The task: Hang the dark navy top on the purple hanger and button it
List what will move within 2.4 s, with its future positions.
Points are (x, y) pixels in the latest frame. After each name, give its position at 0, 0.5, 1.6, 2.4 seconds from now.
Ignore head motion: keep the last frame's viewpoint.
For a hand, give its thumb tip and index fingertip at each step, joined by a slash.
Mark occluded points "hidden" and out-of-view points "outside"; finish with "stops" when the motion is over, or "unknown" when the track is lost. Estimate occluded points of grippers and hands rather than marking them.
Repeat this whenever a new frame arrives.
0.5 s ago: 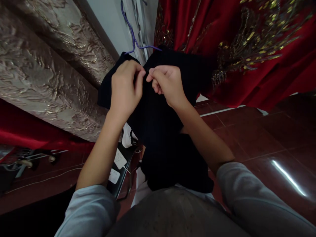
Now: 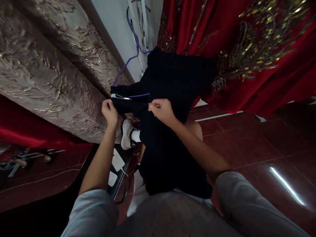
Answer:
dark navy top: (165, 122) (162, 148) (156, 136) (157, 134)
purple hanger: (140, 69) (135, 70) (135, 70) (152, 68)
left hand: (109, 100)/(112, 101) (145, 107)/(147, 108) (128, 127)/(129, 126) (114, 105)/(109, 111)

